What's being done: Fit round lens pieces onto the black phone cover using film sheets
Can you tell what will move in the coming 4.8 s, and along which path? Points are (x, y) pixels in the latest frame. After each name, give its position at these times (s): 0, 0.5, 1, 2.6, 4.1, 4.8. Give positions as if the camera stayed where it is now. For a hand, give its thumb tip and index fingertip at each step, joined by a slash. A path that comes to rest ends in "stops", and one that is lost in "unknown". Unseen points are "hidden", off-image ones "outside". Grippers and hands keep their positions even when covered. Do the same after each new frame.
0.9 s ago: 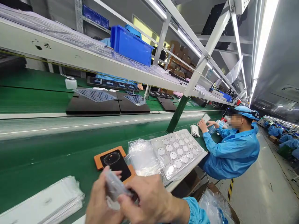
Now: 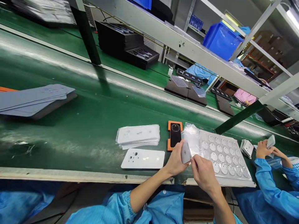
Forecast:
stack of white phone covers: (186, 152) (185, 150) (182, 150) (174, 145) hidden (145, 158)
bunch of clear plastic sleeves: hidden hidden hidden (180, 139) (218, 152) (213, 157)
right hand: (192, 160)/(192, 168) (193, 156)/(193, 165) (192, 153)/(192, 161) (190, 144)/(192, 154) (250, 134)/(248, 147) (226, 141)/(226, 148)

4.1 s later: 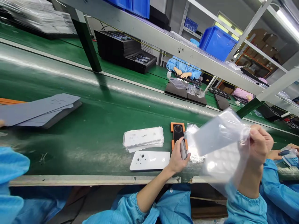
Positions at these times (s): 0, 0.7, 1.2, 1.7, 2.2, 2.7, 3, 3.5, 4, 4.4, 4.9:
stack of white phone covers: hidden hidden hidden hidden hidden hidden (147, 135) (147, 135) (147, 135) (147, 133) (194, 143)
bunch of clear plastic sleeves: (222, 146) (219, 151) (218, 145) (210, 152) (200, 148) (195, 143) (193, 140) (192, 138) stops
right hand: (249, 129)/(249, 141) (228, 138)/(228, 144) (222, 141)/(223, 150) (217, 144)/(218, 151) (207, 148)/(202, 148) unknown

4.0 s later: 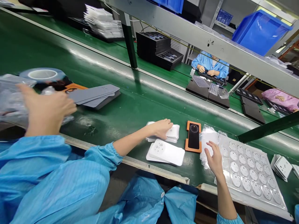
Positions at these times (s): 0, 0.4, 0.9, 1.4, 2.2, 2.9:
stack of white phone covers: (164, 130) (165, 128) (214, 155) (210, 165) (207, 161) (204, 159)
left hand: (165, 136)/(169, 130) (165, 135)/(170, 129) (205, 172)/(208, 153) unknown
right hand: (207, 149)/(206, 144) (198, 155)/(198, 148) (200, 172)/(224, 143) (193, 174)/(201, 154) (216, 174)/(217, 184) (221, 169)/(223, 179)

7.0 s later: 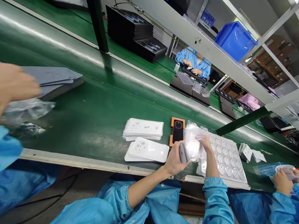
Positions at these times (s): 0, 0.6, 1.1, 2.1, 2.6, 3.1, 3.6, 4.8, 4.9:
stack of white phone covers: (183, 153) (185, 152) (186, 152) (187, 153) (184, 165) (150, 150) stops
left hand: (190, 158)/(184, 142) (189, 158)/(186, 141) (191, 159)/(187, 142) (191, 159)/(187, 141) (188, 174)/(194, 155) (155, 163)/(166, 147) (182, 172)/(189, 156) (193, 164)/(193, 151) (193, 164)/(192, 152)

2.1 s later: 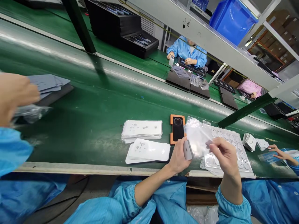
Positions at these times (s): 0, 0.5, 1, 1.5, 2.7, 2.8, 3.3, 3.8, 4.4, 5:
stack of white phone covers: (188, 150) (184, 164) (151, 150) stops
left hand: (193, 155)/(187, 137) (190, 172)/(194, 152) (157, 162)/(166, 145) (184, 169)/(190, 153) (196, 159)/(195, 146) stops
right hand: (215, 146)/(213, 150) (202, 129)/(203, 129) (203, 133)/(209, 126) (203, 135)/(206, 130) (197, 136)/(195, 133) (201, 132)/(200, 128) (203, 128)/(203, 122) (207, 129)/(210, 125) (220, 124)/(221, 120) (195, 132)/(199, 119)

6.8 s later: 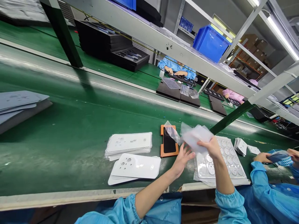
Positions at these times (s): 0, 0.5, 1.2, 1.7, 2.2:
pile of clear plastic sleeves: (192, 138) (182, 146) (178, 140) (181, 138) (200, 191)
left hand: (193, 154)/(188, 142) (183, 149)/(182, 144) (179, 149)/(179, 146) (182, 158)/(181, 151) (199, 215)/(194, 206)
right hand: (198, 142)/(199, 137) (185, 153)/(191, 142) (180, 144)/(181, 140) (184, 141)/(184, 136) (197, 202)/(198, 187)

